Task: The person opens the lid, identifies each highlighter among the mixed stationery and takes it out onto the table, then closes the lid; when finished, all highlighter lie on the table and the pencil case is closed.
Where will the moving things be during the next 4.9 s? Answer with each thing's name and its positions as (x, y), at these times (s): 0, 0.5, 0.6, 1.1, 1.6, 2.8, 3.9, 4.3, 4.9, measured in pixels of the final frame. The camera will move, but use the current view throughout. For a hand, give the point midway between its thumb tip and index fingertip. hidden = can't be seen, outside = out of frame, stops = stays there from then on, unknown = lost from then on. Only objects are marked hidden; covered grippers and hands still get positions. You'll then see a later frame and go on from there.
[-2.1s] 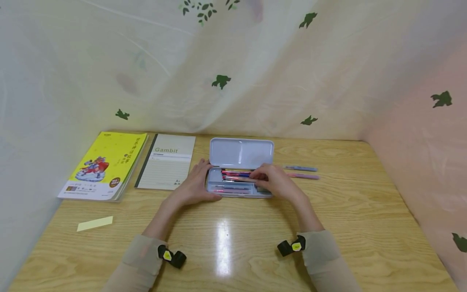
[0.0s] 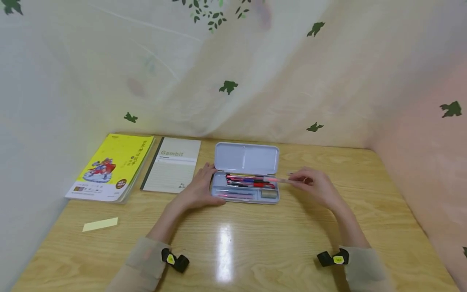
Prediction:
orange highlighter: (281, 181) (299, 185) (304, 185) (307, 188) stops
right hand: (291, 182) (308, 186) (311, 187) (317, 189) (317, 191) (316, 191) (318, 182) (302, 169) (271, 167)

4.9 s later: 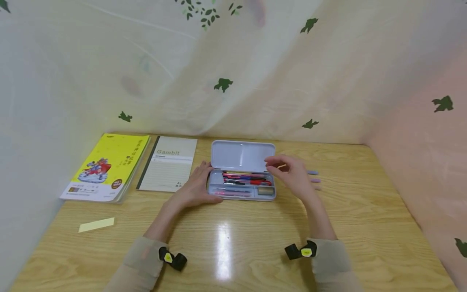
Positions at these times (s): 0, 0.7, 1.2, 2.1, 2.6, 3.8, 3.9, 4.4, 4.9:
right hand: (267, 165) (242, 187) (238, 194) (236, 194) (236, 196) (237, 195) (236, 195) (236, 195) (242, 191)

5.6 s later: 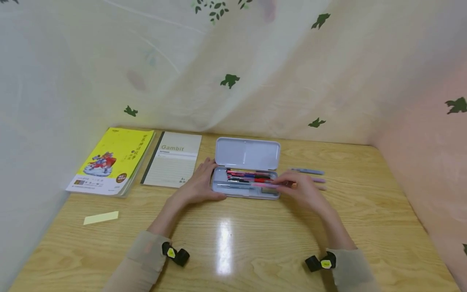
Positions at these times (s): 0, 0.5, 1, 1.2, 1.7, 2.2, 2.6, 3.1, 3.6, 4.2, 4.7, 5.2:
purple highlighter: (269, 186) (287, 188) (304, 192) (307, 193) (310, 196) stops
right hand: (275, 187) (293, 189) (308, 191) (313, 193) (318, 195) (317, 196) (316, 196) (316, 195) (316, 194) (303, 174) (278, 167) (256, 171)

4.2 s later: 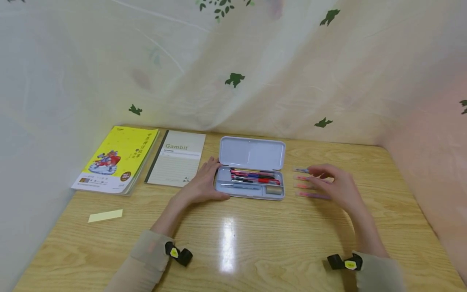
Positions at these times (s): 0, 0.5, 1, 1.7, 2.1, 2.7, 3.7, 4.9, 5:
right hand: (308, 175) (283, 168) (260, 172) (247, 188) (246, 191) stops

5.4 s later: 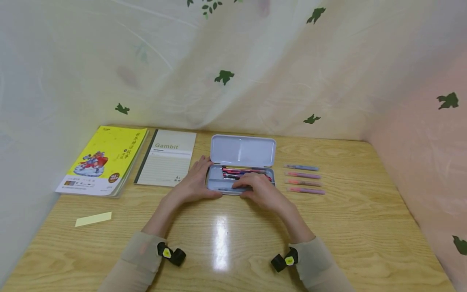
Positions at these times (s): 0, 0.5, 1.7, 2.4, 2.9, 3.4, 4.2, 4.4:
blue highlighter: (235, 190) (240, 188) (289, 194) (306, 197) stops
right hand: (237, 191) (241, 187) (290, 192) (308, 195) stops

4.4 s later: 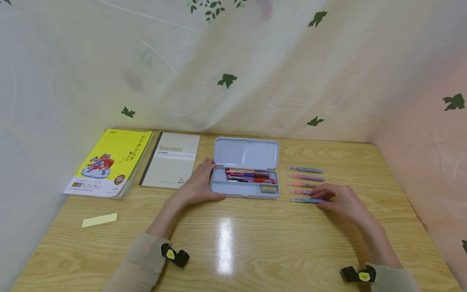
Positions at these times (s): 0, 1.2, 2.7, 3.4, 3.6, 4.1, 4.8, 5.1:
light blue pencil case with hinged lid: (246, 168) (246, 168) (246, 168) (246, 169) (246, 169) (246, 171) (245, 176) (245, 178)
right hand: (314, 198) (316, 189) (282, 138) (279, 141) (278, 142) (275, 147) (267, 159) (262, 166)

